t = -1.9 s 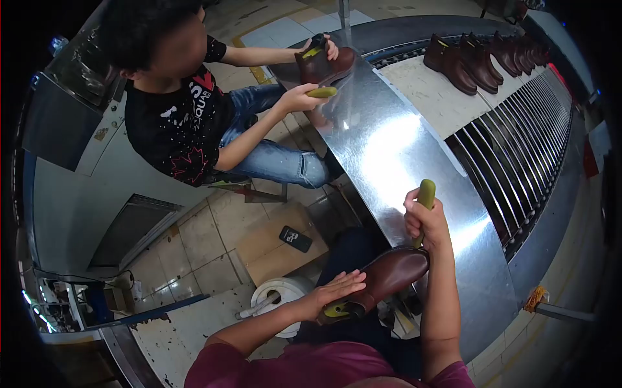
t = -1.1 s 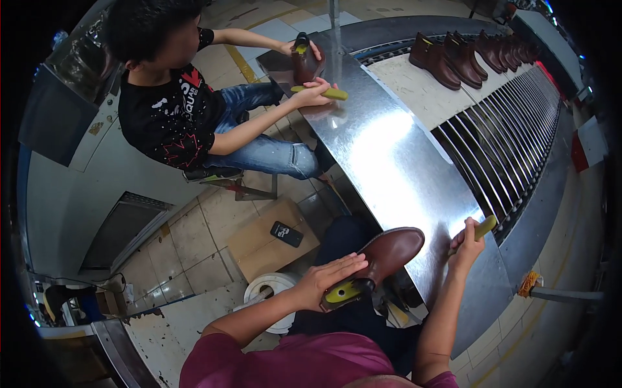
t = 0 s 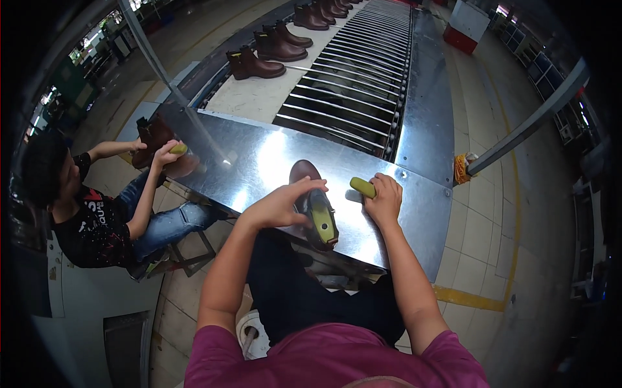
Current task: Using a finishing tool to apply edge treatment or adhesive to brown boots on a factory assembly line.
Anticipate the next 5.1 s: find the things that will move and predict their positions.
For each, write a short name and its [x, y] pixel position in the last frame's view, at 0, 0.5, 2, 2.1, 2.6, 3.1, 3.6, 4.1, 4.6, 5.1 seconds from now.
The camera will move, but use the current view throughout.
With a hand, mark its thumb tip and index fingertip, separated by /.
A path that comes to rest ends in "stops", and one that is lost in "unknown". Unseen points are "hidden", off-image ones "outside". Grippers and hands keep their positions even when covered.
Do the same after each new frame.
olive-green finishing tool: [367, 189] [371, 186] [339, 216] [335, 213] [348, 225] [350, 215] [365, 191] [407, 174] stops
brown leather ankle boot: [313, 202] [291, 243] [275, 272] [277, 272] [278, 270] [280, 259] [305, 245] [323, 213] [281, 245] hidden
left hand: [308, 226]/[327, 186] [273, 257]/[268, 235] [275, 282]/[255, 257] [277, 283]/[257, 259] [275, 282]/[255, 258] [271, 267]/[254, 247] [299, 252]/[286, 223] [371, 236]/[314, 196] [275, 226]/[258, 219] unknown
right hand: [369, 192]/[371, 184] [374, 189]/[376, 180] [328, 196]/[318, 206] [318, 197]/[314, 207] [338, 206]/[332, 217] [336, 197]/[333, 210] [344, 188]/[344, 191] [398, 163]/[396, 166] [394, 159]/[391, 160] [396, 158]/[394, 160]

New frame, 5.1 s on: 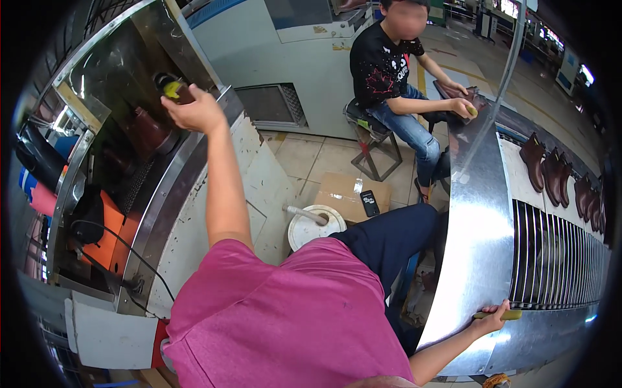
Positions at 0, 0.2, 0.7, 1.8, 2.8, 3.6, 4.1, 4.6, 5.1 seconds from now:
olive-green finishing tool: [498, 315] [497, 316] [498, 323] [480, 310] [493, 302] [500, 295] [502, 293] [502, 302] [489, 270]
brown leather ankle boot: [178, 94] [162, 101] [173, 111] hidden hidden hidden hidden hidden hidden
brown leather ankle boot: [533, 161] [533, 161] [533, 161] [533, 161] [489, 196] [434, 233] [440, 229] [435, 232] [438, 234]
left hand: [198, 86]/[170, 95] [170, 96]/[149, 105] [298, 114]/[293, 90] [533, 164]/[519, 137] [481, 176]/[490, 193] [416, 235]/[443, 221] [421, 230]/[447, 215] [418, 235]/[436, 217] [422, 241]/[442, 224]
right hand: [507, 302]/[505, 302] [507, 302]/[504, 302] [507, 309]/[504, 309] [480, 314]/[493, 310] [489, 307]/[501, 304] [492, 304]/[504, 304] [493, 303]/[505, 303] [498, 295]/[504, 298] [507, 266]/[497, 260]

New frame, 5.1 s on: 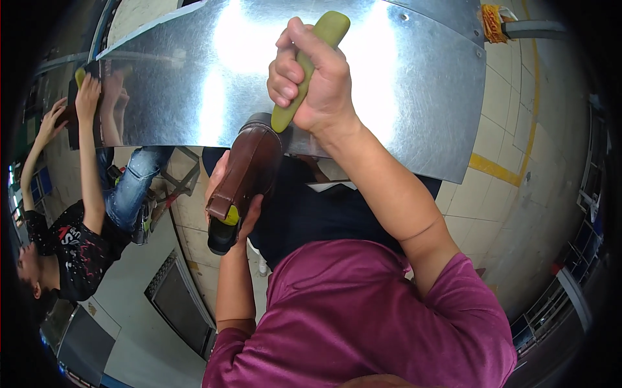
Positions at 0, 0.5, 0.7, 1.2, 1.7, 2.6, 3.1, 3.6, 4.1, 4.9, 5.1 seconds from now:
olive-green finishing tool: [308, 70] [276, 70] [278, 62] [260, 78] [242, 81] [413, 97] [412, 101] [408, 113] [359, 66] [223, 1] [225, 0]
brown leather ankle boot: [246, 178] [277, 193] [286, 183] [295, 183] [298, 177] [274, 107] [271, 127] [263, 142] [289, 144] [327, 113] [324, 105]
left hand: [263, 194]/[227, 160] [268, 191]/[233, 168] [251, 183]/[240, 168] [252, 186]/[240, 166] [257, 186]/[240, 166] [247, 100]/[250, 94] [275, 172]/[286, 133] [284, 172]/[278, 141] [287, 172]/[285, 146] [292, 168]/[307, 141] [300, 150]/[304, 105]
right hand: [300, 23]/[284, 47] [240, 44]/[252, 65] [260, 20]/[256, 48] [248, 52]/[242, 70] [227, 66]/[233, 80] [403, 70]/[398, 67] [403, 80]/[391, 72] [393, 85]/[371, 94] [319, 49]/[320, 56] [186, 3]/[199, 7] outside/[205, 2]

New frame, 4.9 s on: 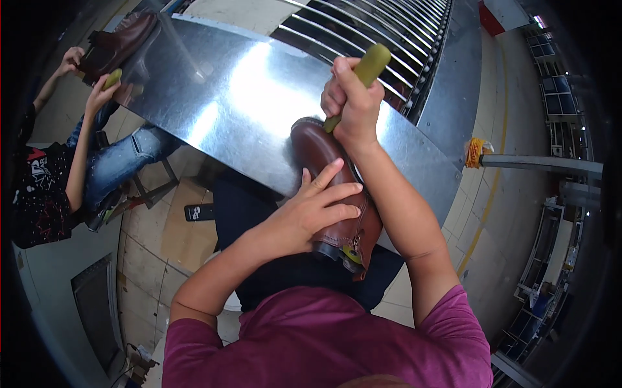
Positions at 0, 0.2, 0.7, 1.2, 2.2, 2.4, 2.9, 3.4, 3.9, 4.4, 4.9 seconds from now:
olive-green finishing tool: [357, 85] [351, 81] [464, 188] [425, 216] [421, 180] [407, 165] [396, 170] [368, 173] [351, 136] [393, 143] [435, 178]
brown leather ankle boot: [335, 194] [333, 186] [327, 126] [303, 127] [303, 127] [303, 127] [318, 185] [250, 216] [257, 217] [314, 181] [352, 168]
left hand: [323, 232]/[353, 217] [332, 220]/[357, 189] [343, 175]/[306, 138] [342, 255]/[353, 213] [368, 195]/[378, 175] [292, 105]/[285, 94] [315, 251]/[302, 216] [280, 274]/[260, 243] [276, 275]/[261, 229] [278, 229]/[316, 200] [310, 191]/[343, 171]
right hand: [334, 62]/[333, 71] [337, 63]/[333, 67] [470, 165]/[462, 160] [436, 197]/[424, 187] [433, 158]/[420, 150] [422, 147]/[410, 136] [390, 152]/[390, 143] [364, 158]/[362, 143] [333, 129]/[325, 109] [381, 130]/[377, 115] [437, 160]/[434, 149]

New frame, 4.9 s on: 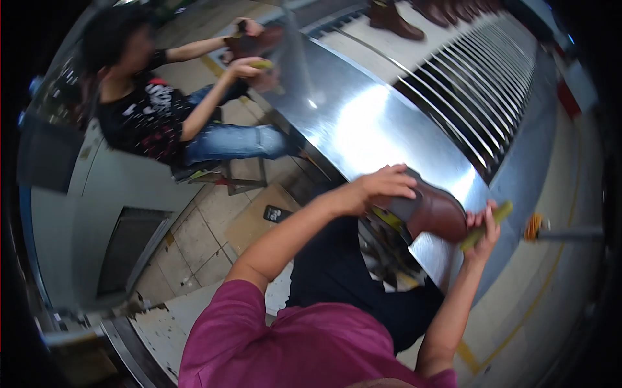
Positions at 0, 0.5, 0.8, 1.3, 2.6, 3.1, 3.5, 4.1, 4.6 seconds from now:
olive-green finishing tool: [486, 226] [491, 231] [493, 199] [431, 158] [420, 228] [442, 237] [480, 170] [470, 158] [465, 186]
brown leather ankle boot: [420, 211] [375, 209] [382, 212] [391, 212] [368, 181] [398, 188] [370, 188] [359, 199] [367, 183]
left hand: [383, 209]/[413, 195] [366, 205]/[386, 200] [369, 201]/[390, 197] [367, 214]/[392, 204] [375, 231]/[374, 211] [424, 167]/[443, 173] [405, 160]/[430, 193] [409, 165]/[428, 189] [403, 160]/[432, 184]
right hand: [490, 209]/[490, 200] [497, 211]/[487, 213] [489, 181]/[481, 187] [414, 149]/[412, 151] [410, 216]/[412, 205] [433, 226]/[440, 214] [489, 150]/[471, 149] [471, 138]/[458, 148] [468, 168]/[453, 176]

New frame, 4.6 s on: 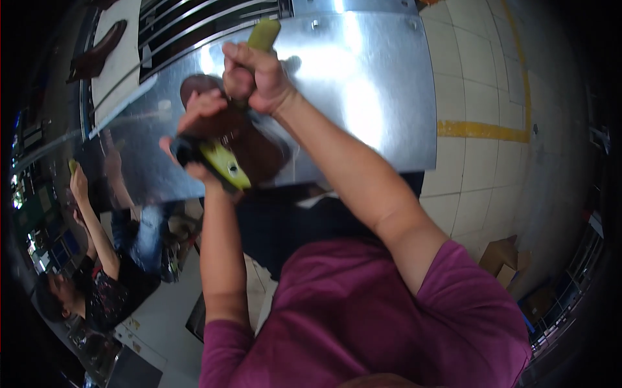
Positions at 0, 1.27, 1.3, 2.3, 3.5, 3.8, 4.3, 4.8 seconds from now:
olive-green finishing tool: [256, 56] [291, 150] [292, 146] [272, 130] [297, 140] [279, 180] [342, 80] [335, 97]
brown leather ankle boot: [228, 136] [255, 210] [255, 212] [246, 214] [214, 155] [214, 158] [205, 155] [197, 168]
left hand: [162, 152]/[217, 110] [259, 222]/[223, 226] [260, 221]/[226, 224] [259, 220]/[220, 225] [246, 190]/[202, 174] [258, 194]/[206, 179] [248, 173]/[195, 163] [217, 184]/[211, 170]
right hand: [229, 45]/[229, 71] [258, 148]/[252, 143] [264, 135]/[257, 130] [250, 99]/[245, 122] [274, 155]/[272, 136] [263, 192]/[259, 180] [323, 60]/[318, 65] [314, 79]/[316, 75]

